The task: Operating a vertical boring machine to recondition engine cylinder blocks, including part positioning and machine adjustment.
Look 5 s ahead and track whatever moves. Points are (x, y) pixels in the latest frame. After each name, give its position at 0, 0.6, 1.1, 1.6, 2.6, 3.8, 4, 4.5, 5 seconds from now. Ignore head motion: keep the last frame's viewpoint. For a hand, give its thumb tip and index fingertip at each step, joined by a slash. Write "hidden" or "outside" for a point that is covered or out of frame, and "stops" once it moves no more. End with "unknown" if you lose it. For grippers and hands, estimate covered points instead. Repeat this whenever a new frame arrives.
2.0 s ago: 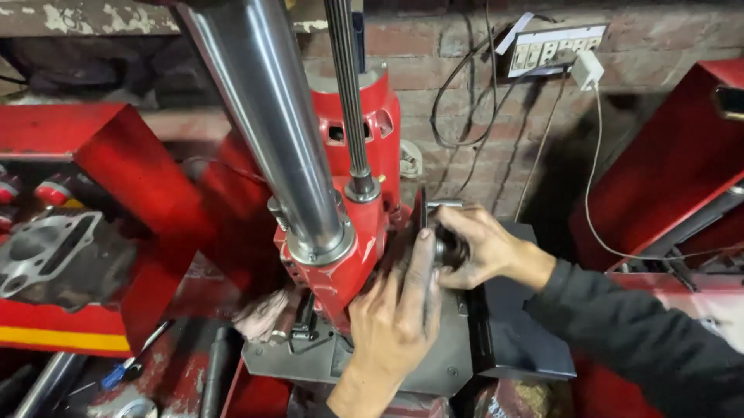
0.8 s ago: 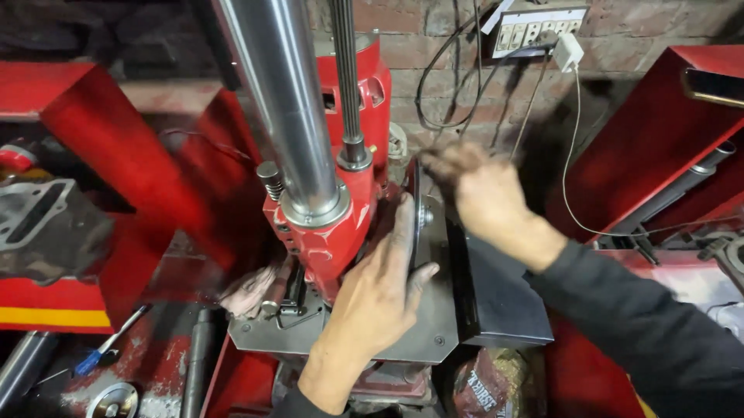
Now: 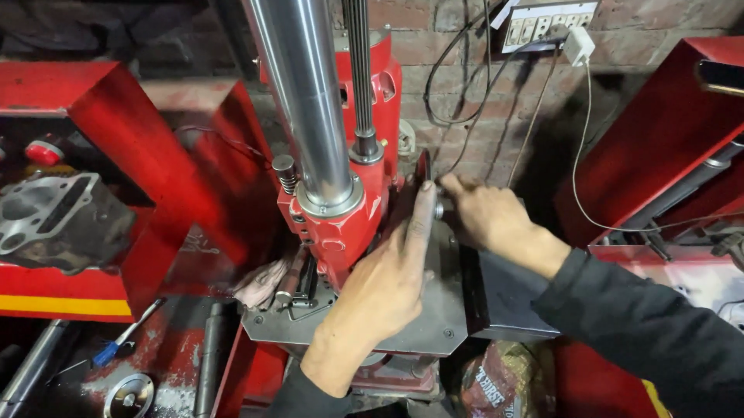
left hand: (421, 276)/(427, 190) (426, 274)/(427, 186) (426, 276)/(426, 185) (412, 272)/(428, 184) (403, 276)/(426, 185) (420, 276)/(425, 176) stops
right hand: (454, 214)/(451, 189) (462, 192)/(452, 180) (466, 164)/(434, 141) (479, 171)/(452, 145) (453, 237)/(451, 215) (462, 206)/(451, 178) (459, 189)/(463, 194) (478, 165)/(479, 168) (460, 170)/(456, 149)

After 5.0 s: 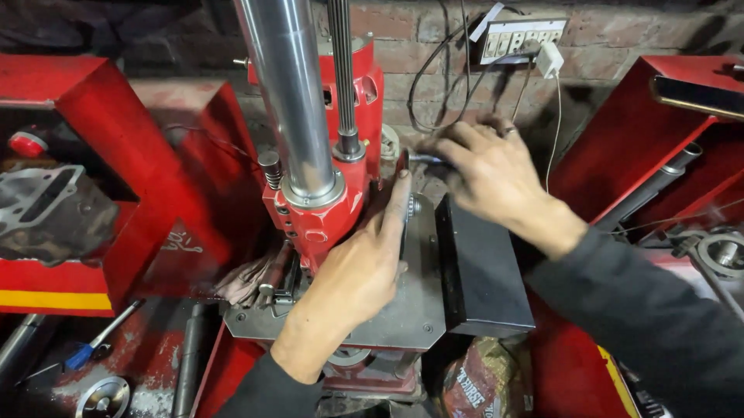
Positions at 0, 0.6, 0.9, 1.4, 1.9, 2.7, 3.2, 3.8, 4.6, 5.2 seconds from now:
right hand: (437, 172)/(433, 152) (451, 208)/(433, 198) (411, 216)/(423, 210) (447, 177)/(450, 181) (444, 186)/(443, 179) (448, 193)/(452, 199) (450, 172)/(436, 147) (432, 173)/(419, 144) (420, 267)/(433, 253) (422, 245)/(437, 242)

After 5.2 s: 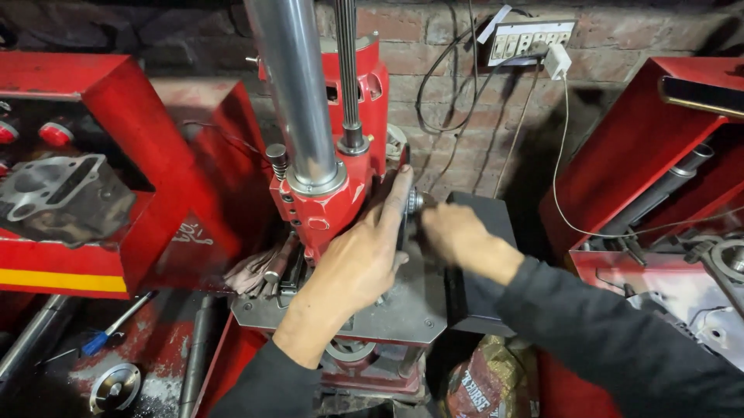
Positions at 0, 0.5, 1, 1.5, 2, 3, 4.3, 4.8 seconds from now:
left hand: (399, 258)/(403, 170) (401, 259)/(403, 172) (399, 257)/(403, 169) (395, 254)/(404, 167) (400, 255)/(405, 167) (405, 255)/(405, 171) (407, 252)/(406, 193) (403, 253)/(402, 195)
right hand: (423, 243)/(438, 240) (446, 180)/(446, 179) (433, 170)/(421, 147) (439, 265)/(439, 251) (432, 206)/(419, 162) (409, 263)/(412, 214) (397, 297)/(407, 243) (392, 292)/(407, 241)

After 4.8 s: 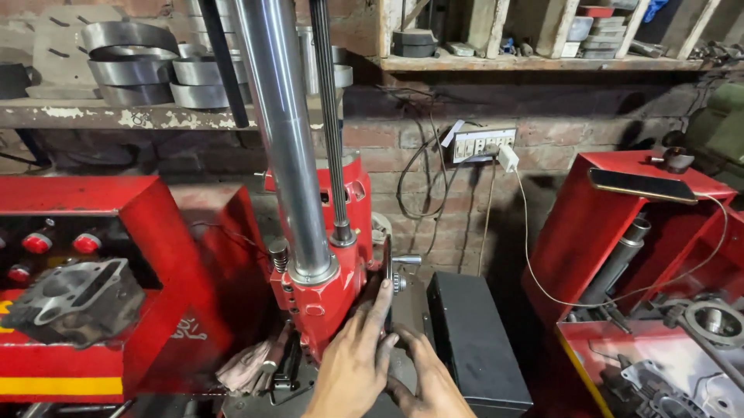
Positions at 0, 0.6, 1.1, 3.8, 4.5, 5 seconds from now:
left hand: (391, 337)/(386, 283) (392, 340)/(387, 288) (397, 341)/(388, 291) (393, 348)/(389, 302) (396, 348)/(388, 303) (404, 352)/(384, 309)

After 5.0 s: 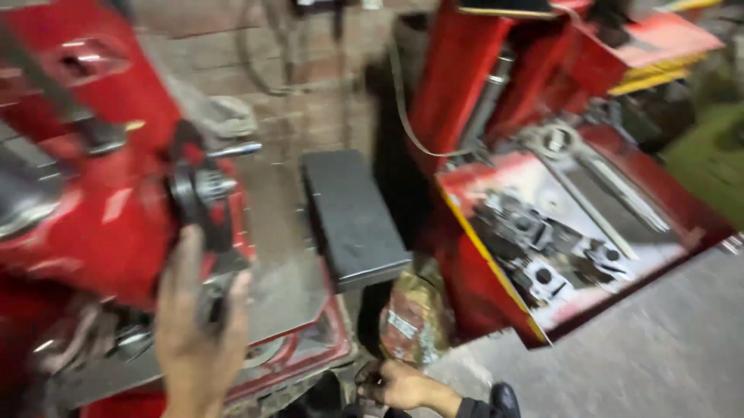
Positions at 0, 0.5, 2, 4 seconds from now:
short dark metal sleeve: (372, 381) (442, 407) (535, 222) hidden
left hand: (243, 277)/(193, 237) (308, 295)/(299, 282) (519, 299)/(511, 285) unknown
right hand: (362, 391)/(361, 386) (430, 406)/(432, 403) (538, 219)/(552, 235) unknown

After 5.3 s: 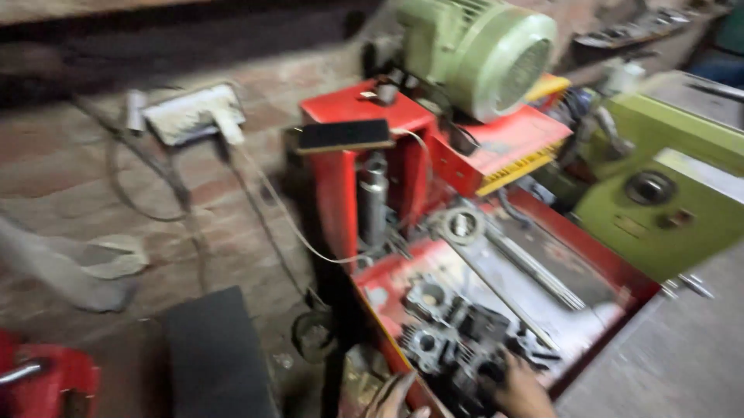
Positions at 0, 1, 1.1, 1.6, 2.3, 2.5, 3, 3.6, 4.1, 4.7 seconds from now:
short dark metal sleeve: (493, 374) (506, 381) (492, 357) (311, 321) outside outside outside hidden hidden hidden
left hand: (433, 411)/(424, 369) (488, 385)/(482, 337) (466, 354)/(458, 306) outside outside outside outside outside outside outside
right hand: (481, 382)/(502, 347) (490, 390)/(502, 352) (478, 366)/(482, 323) (138, 42)/outside outside outside outside unknown

